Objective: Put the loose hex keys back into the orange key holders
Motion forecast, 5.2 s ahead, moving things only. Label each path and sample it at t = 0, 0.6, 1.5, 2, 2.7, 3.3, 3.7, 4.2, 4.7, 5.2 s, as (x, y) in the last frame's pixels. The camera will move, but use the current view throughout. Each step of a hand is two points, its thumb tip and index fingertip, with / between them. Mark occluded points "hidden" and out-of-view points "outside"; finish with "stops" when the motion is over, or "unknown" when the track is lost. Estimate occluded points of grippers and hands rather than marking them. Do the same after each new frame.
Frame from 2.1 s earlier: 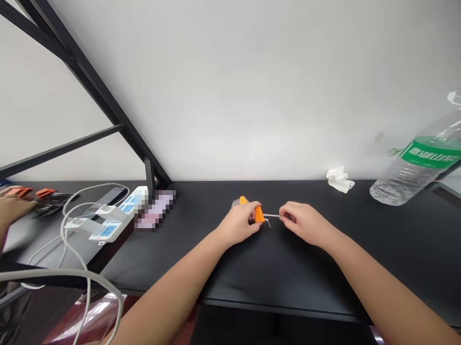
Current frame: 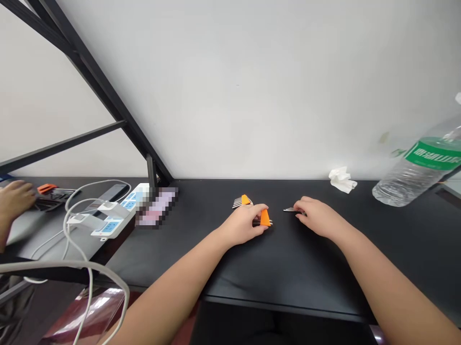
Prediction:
medium silver hex key: (292, 210) (279, 220) hidden hidden hidden hidden hidden hidden hidden hidden
medium silver hex key: hidden hidden (294, 210) (295, 214) (276, 220) (275, 222) (274, 222) hidden hidden hidden
left hand: (265, 228)/(270, 210) (266, 229)/(270, 211) (264, 227)/(269, 210) (264, 228)/(269, 211) (266, 230)/(270, 213) (267, 233)/(272, 216) (272, 234)/(275, 219) (267, 231)/(270, 213) stops
right hand: (301, 214)/(298, 217) (288, 221)/(287, 225) (302, 211)/(299, 213) (304, 215)/(304, 220) (287, 223)/(286, 228) (283, 222)/(280, 229) (274, 223)/(277, 221) (301, 210)/(300, 213) (304, 211)/(302, 216) (306, 218)/(306, 222)

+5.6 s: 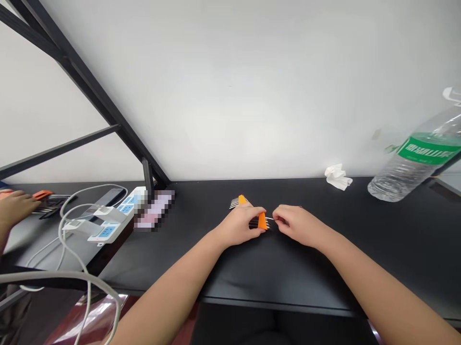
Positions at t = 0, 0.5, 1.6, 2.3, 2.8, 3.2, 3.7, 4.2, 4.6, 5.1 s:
orange hex key holder: (261, 221) (261, 222) (262, 223) (262, 223) (265, 225) (264, 224) (264, 225) (269, 229) (270, 233) (263, 221)
thin silver hex key: hidden hidden (294, 210) (272, 216) (272, 219) (273, 216) (272, 216) (274, 220) hidden hidden
left hand: (262, 231)/(267, 213) (262, 232)/(267, 214) (263, 232)/(268, 213) (263, 232)/(268, 214) (267, 236)/(272, 220) (266, 234)/(269, 214) (266, 236)/(270, 216) (270, 241)/(277, 220) (272, 243)/(279, 227) (264, 230)/(268, 207)
right hand: (282, 221)/(282, 226) (278, 217)/(277, 224) (306, 215)/(306, 218) (283, 218)/(284, 224) (277, 219)/(276, 228) (282, 215)/(279, 222) (280, 216)/(278, 224) (272, 224)/(276, 220) (268, 224)/(273, 234) (279, 208)/(283, 215)

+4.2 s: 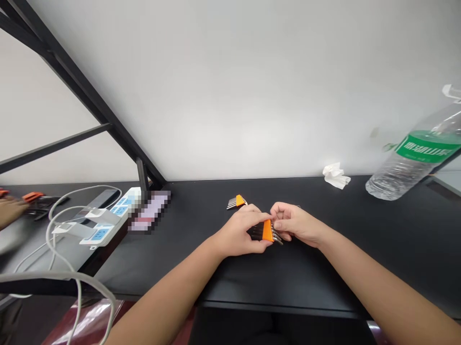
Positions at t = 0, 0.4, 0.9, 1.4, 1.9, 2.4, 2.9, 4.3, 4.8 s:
orange hex key holder: (267, 231) (268, 235) (261, 222) (258, 221) (259, 221) (260, 223) (261, 226) (258, 216) (261, 215)
tiny silver hex key: (297, 206) (297, 206) (292, 206) (289, 206) (279, 216) (269, 217) (267, 217) hidden hidden
left hand: (268, 243)/(275, 221) (270, 244)/(277, 229) (262, 231)/(266, 207) (259, 231)/(264, 212) (258, 231)/(263, 212) (260, 232)/(266, 216) (263, 235)/(267, 219) (261, 224)/(260, 208) (265, 223)/(262, 210)
right hand: (270, 226)/(274, 221) (267, 225)/(272, 235) (277, 208)/(281, 216) (297, 214)/(297, 217) (287, 221)/(288, 224) (276, 219)/(275, 225) (274, 219)/(272, 227) (267, 221)/(262, 213) (271, 215)/(265, 215)

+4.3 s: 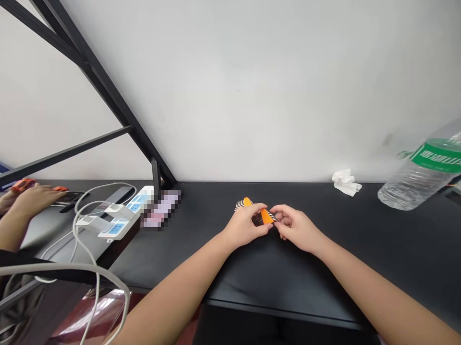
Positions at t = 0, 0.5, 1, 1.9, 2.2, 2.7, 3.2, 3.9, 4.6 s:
orange hex key holder: (267, 218) (269, 217) (269, 218) (267, 224) (262, 224) (262, 224) (262, 225) (260, 215) (255, 205)
bunch of silver hex keys: (272, 218) (273, 217) (275, 217) (277, 219) (285, 218) (285, 219) (285, 220) (266, 235) (281, 215)
left hand: (269, 226)/(268, 210) (273, 225)/(270, 212) (273, 227)/(272, 215) (269, 233)/(265, 229) (265, 232)/(262, 227) (265, 233)/(264, 226) (265, 233)/(264, 225) (264, 221)/(262, 214) (261, 211)/(257, 204)
right hand: (275, 224)/(270, 215) (279, 218)/(273, 217) (281, 219)/(275, 220) (288, 218)/(294, 227) (296, 214)/(303, 223) (297, 222)/(306, 228) (299, 222)/(302, 225) (277, 231)/(282, 236) (295, 209)/(290, 204)

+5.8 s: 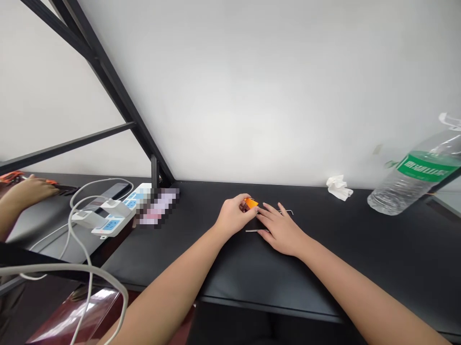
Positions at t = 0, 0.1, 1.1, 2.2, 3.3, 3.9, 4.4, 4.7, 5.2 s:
orange hex key holder: (251, 203) (252, 204) (252, 204) (268, 223) (259, 216) stops
bunch of silver hex keys: (263, 226) (263, 226) (273, 217) hidden (275, 215) stops
small silver hex key: hidden hidden hidden hidden (279, 204) (283, 210) stops
left hand: (256, 208)/(254, 201) (257, 209)/(254, 202) (257, 208)/(254, 202) (270, 234)/(272, 219) (262, 226)/(260, 215) stops
right hand: (261, 230)/(255, 220) (258, 234)/(253, 217) (282, 217)/(278, 211) (272, 218)/(272, 225) (282, 200)/(284, 208) (289, 207)/(292, 215) (296, 207)/(293, 206) (292, 208)/(288, 212) (290, 208)/(288, 212)

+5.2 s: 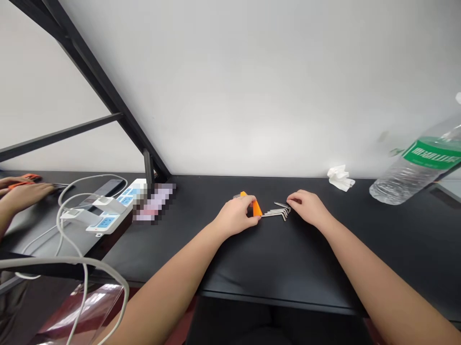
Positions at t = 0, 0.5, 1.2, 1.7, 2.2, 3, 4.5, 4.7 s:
large silver hex key: hidden hidden (269, 214) (270, 211) (269, 215) (258, 219) (262, 219) (263, 220)
long silver hex key: hidden hidden hidden hidden hidden (270, 223) (270, 212) (271, 213)
right hand: (290, 201)/(287, 205) (292, 205)/(288, 210) (277, 218)/(278, 222) (281, 211)/(279, 216) (272, 215)/(272, 216) (284, 225)/(283, 227) (278, 210)/(280, 215) (277, 210)/(280, 214)

